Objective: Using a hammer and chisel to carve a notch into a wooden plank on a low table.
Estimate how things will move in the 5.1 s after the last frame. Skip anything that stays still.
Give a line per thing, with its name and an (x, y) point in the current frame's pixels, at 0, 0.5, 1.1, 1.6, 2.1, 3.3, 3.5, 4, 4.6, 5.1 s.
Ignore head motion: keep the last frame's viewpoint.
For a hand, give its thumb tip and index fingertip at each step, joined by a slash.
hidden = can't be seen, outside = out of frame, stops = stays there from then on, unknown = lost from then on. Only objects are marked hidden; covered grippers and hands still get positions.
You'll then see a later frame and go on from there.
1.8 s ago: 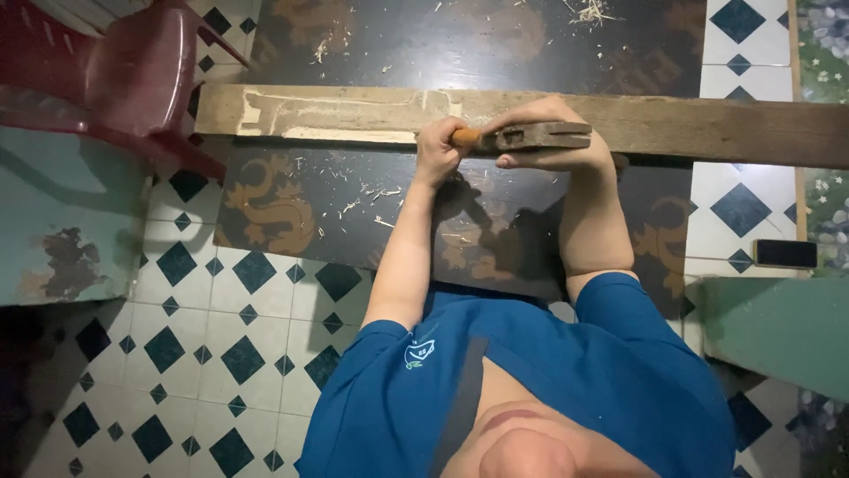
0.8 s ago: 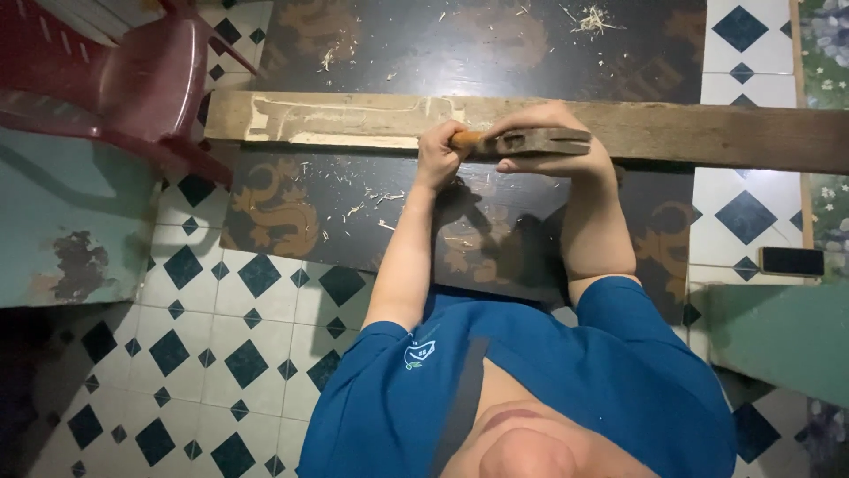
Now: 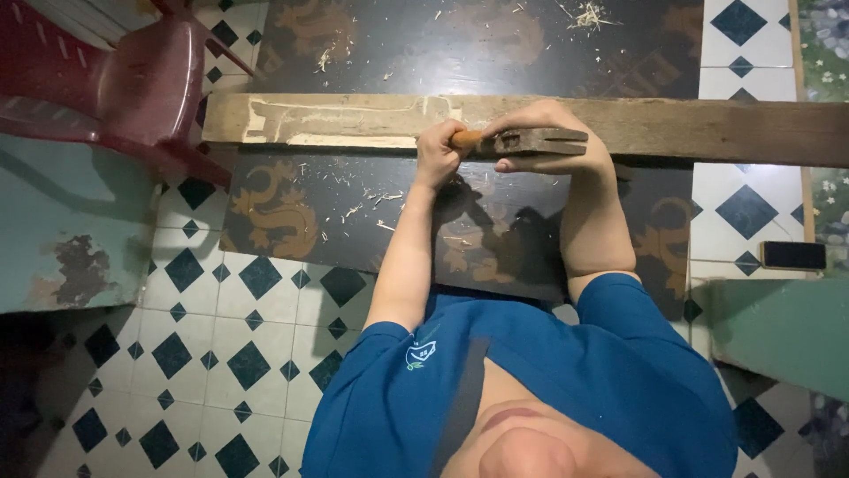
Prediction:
claw hammer: (539, 141) (548, 125) (542, 138) (550, 107) (559, 100) (563, 118) (564, 114) (568, 99) stops
wooden-handled chisel: (454, 139) (457, 139) (455, 138) (457, 129) (463, 131) (459, 126) (461, 129) (460, 121) (457, 124) (452, 125)
left hand: (474, 139)/(467, 138) (461, 143)/(467, 138) (469, 142)/(467, 140) (478, 130)/(470, 130) (481, 132)/(475, 135) (481, 129)/(474, 126) (470, 135)/(473, 129) (482, 120)/(474, 118) stops
right hand: (493, 165)/(480, 141) (501, 143)/(495, 109) (503, 169)/(485, 127) (505, 136)/(509, 86) (520, 134)/(522, 101) (551, 105)/(562, 102) (522, 144)/(508, 108) (509, 118)/(522, 84) (504, 93)/(519, 90) (507, 97)/(521, 88)

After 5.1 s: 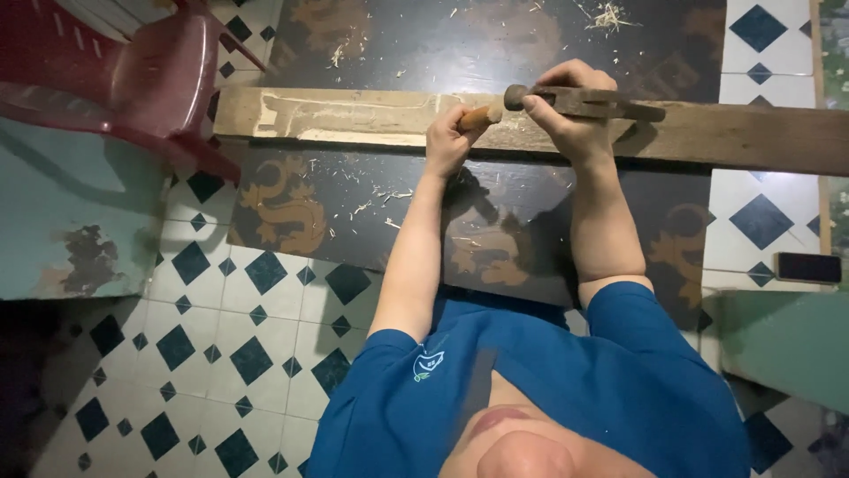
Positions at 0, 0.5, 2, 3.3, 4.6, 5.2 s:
claw hammer: (581, 104) (572, 106) (570, 109) stops
wooden-handled chisel: (464, 123) (466, 126) (463, 128) (457, 125) (452, 120) (447, 118)
left hand: (489, 121)/(482, 119) (490, 123)/(480, 124) (487, 128)/(473, 131) (478, 123)/(471, 120) (474, 117)/(464, 121) (468, 118)/(462, 112)
right hand: (522, 95)/(537, 87) (506, 101)/(522, 97) (517, 103)/(527, 91) (495, 116)/(508, 106) (504, 116)/(515, 101) (501, 122)/(512, 105)

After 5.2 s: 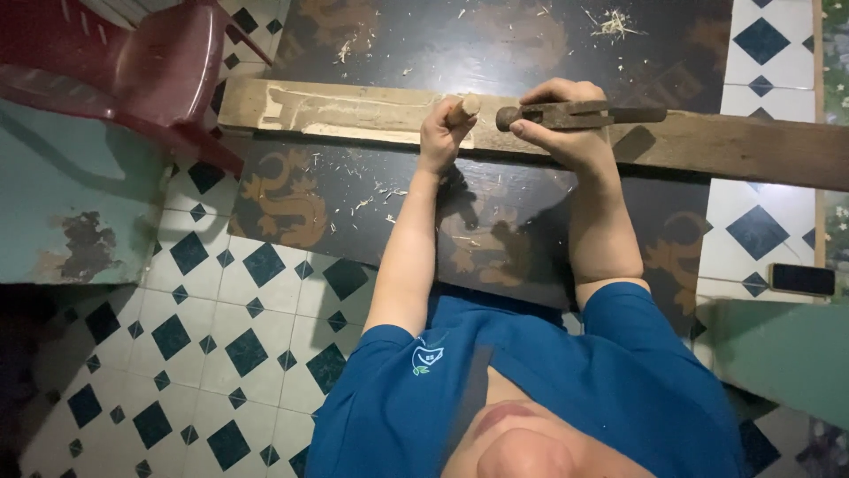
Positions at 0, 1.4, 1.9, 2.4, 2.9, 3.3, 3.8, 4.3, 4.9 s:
wooden-handled chisel: (454, 117) (462, 115) (462, 121) (457, 119) (464, 119) (471, 125) (473, 127) (475, 128) (433, 114)
left hand: (475, 117)/(469, 111) (482, 116)/(474, 113) (484, 122)/(475, 116) (479, 117)/(467, 120) (486, 121)/(470, 123) (483, 128)/(482, 114) (494, 127)/(484, 126) (491, 130)/(484, 127) (434, 106)/(442, 107)
right hand: (509, 122)/(520, 106) (514, 128)/(525, 105) (517, 128)/(525, 105) (514, 131)/(524, 109) (525, 123)/(534, 101) (525, 126)/(536, 99) (527, 124)/(536, 101) (530, 119)/(539, 98) (525, 129)/(536, 101)

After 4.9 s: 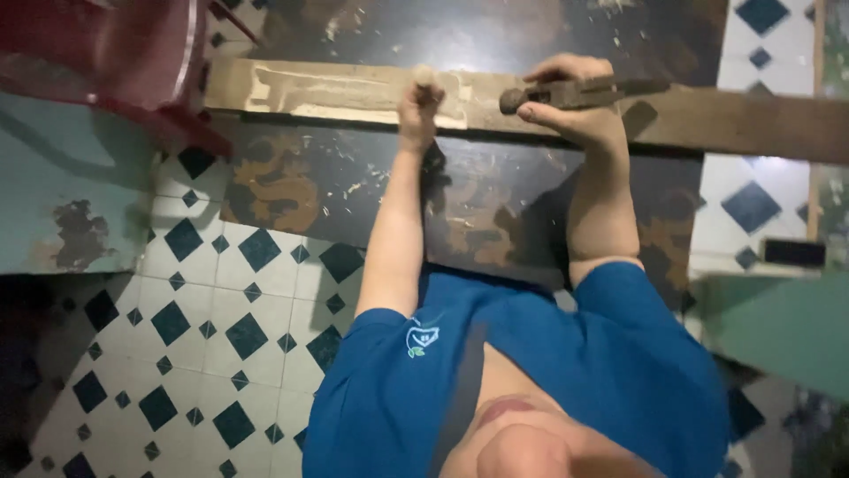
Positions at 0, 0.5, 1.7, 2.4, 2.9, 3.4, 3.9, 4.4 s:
claw hammer: (578, 94) (582, 96) (585, 102) (605, 111) (596, 111) (594, 114) (560, 102) (564, 86)
wooden-handled chisel: (423, 93) (413, 104) (432, 113) (401, 98) (378, 96) (386, 88) (460, 106) (450, 88)
left hand: (424, 84)/(432, 86) (429, 98)/(429, 105) (453, 112)/(446, 114) (419, 96)/(417, 108) (384, 83)/(399, 104) (404, 84)/(406, 101) (479, 105)/(467, 109) (471, 86)/(461, 89)
right hand: (515, 109)/(526, 79) (511, 111)/(521, 86) (516, 122)/(525, 89) (539, 129)/(545, 87) (532, 129)/(535, 89) (531, 144)/(530, 99) (480, 110)/(504, 89) (493, 90)/(508, 69)

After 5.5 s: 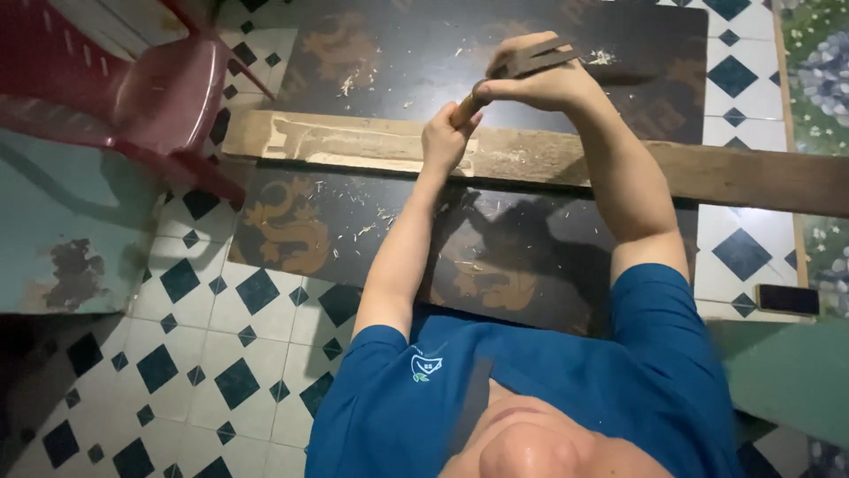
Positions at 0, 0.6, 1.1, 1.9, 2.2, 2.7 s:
claw hammer: (541, 61) (529, 75) (546, 62) (536, 69) (545, 77) (563, 99)
left hand: (481, 114)/(459, 128) (515, 106)/(498, 102) (516, 110)/(505, 111) (491, 109)/(468, 117) (496, 120)/(470, 123) (506, 129)/(477, 130)
right hand: (478, 90)/(487, 81) (473, 102)/(481, 90) (484, 87)/(490, 73) (471, 94)/(478, 82) (482, 100)/(489, 88) (511, 109)/(512, 93)

